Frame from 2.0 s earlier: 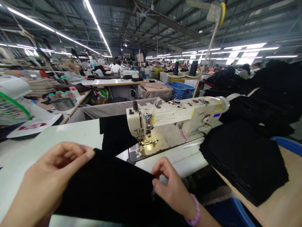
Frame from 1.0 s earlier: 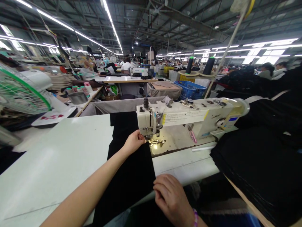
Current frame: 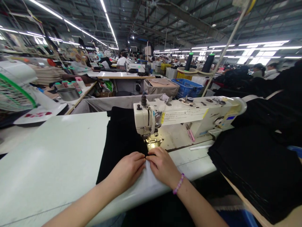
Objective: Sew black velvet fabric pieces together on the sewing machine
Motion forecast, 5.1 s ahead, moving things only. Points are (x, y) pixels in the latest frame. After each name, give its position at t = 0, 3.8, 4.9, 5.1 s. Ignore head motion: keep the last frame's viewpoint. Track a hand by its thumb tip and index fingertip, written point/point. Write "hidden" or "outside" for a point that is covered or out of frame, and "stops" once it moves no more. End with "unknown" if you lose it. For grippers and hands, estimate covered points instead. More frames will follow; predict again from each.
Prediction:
black velvet fabric piece: (121, 148) (109, 139) stops
black velvet fabric piece: hidden (134, 198) (137, 190) (137, 191)
right hand: (150, 161)/(145, 161) (161, 177)/(156, 176) (166, 158)/(165, 154) (171, 158)/(170, 153)

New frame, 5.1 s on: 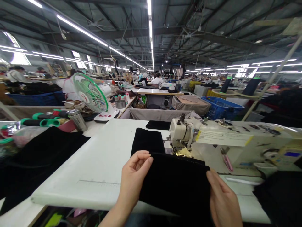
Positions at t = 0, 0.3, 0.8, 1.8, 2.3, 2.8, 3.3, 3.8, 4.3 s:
black velvet fabric piece: (176, 188) (177, 188) (177, 189) (166, 182) (154, 191) (157, 181) (156, 169) (157, 152) (156, 141)
right hand: (207, 173)/(204, 169) (208, 173)/(207, 170) (210, 174)/(208, 171) (207, 174)/(210, 173) (188, 219)/(180, 216) (191, 205)/(183, 205) (190, 206)/(181, 201) (182, 175)/(179, 175) (178, 161)/(177, 159)

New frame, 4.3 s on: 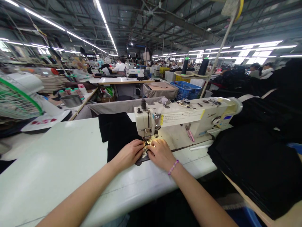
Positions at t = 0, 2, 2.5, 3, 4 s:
black velvet fabric piece: (123, 139) (116, 137) stops
black velvet fabric piece: hidden (144, 203) (145, 203) (146, 203) (136, 184)
left hand: (144, 150)/(147, 148) (128, 180)/(128, 181) unknown
right hand: (149, 152)/(147, 151) (165, 176)/(164, 171) unknown

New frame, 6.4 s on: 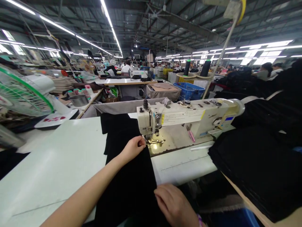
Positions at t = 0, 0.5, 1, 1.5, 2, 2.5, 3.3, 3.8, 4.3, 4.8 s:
black velvet fabric piece: (126, 186) (129, 175) (128, 157) (127, 141) (123, 135) (113, 135) (117, 134) stops
black velvet fabric piece: hidden hidden hidden hidden (258, 165) (251, 158) (167, 182) (153, 186) (142, 188) (142, 172)
left hand: (144, 147)/(144, 147) (144, 142)/(144, 139) (148, 178)/(156, 174) (146, 154)/(149, 155) (141, 143)/(145, 139) (133, 150)/(136, 144) (134, 158)/(138, 154) unknown
right hand: (161, 195)/(153, 196) (160, 190)/(152, 192) (157, 173)/(150, 171) (151, 153)/(149, 153) (223, 151)/(223, 149) (246, 154)/(247, 158) (180, 181)/(174, 172) unknown

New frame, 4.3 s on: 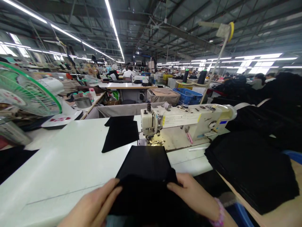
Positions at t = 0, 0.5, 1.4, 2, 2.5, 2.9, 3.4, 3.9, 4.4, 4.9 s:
black velvet fabric piece: (145, 180) (143, 170) (147, 174) (143, 179) (140, 177) (128, 180) (132, 173) (130, 165) (130, 151) (129, 137)
left hand: (122, 184)/(123, 182) (131, 151)/(133, 151) (121, 154)/(119, 155) (119, 156)/(111, 157) (112, 156)/(109, 155) (143, 142)/(143, 142) (145, 143)/(143, 142) (150, 158)/(150, 160) (147, 165)/(153, 163) (146, 147)/(149, 149)
right hand: (167, 185)/(164, 190) (163, 150)/(163, 153) (172, 155)/(172, 153) (171, 154)/(172, 152) (171, 150)/(174, 151) (157, 194)/(153, 193) (160, 182)/(156, 185) (160, 183)/(153, 185) (155, 164)/(150, 165) (150, 148)/(149, 149)

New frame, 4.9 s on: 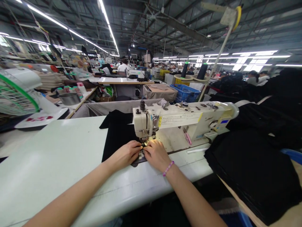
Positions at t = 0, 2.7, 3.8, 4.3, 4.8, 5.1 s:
black velvet fabric piece: (120, 140) (113, 139) stops
black velvet fabric piece: hidden (135, 199) (129, 190) (127, 191) (127, 195) (132, 193)
right hand: (145, 152)/(144, 153) (161, 189)/(154, 182) (149, 163)/(149, 163) (149, 164)/(149, 161) unknown

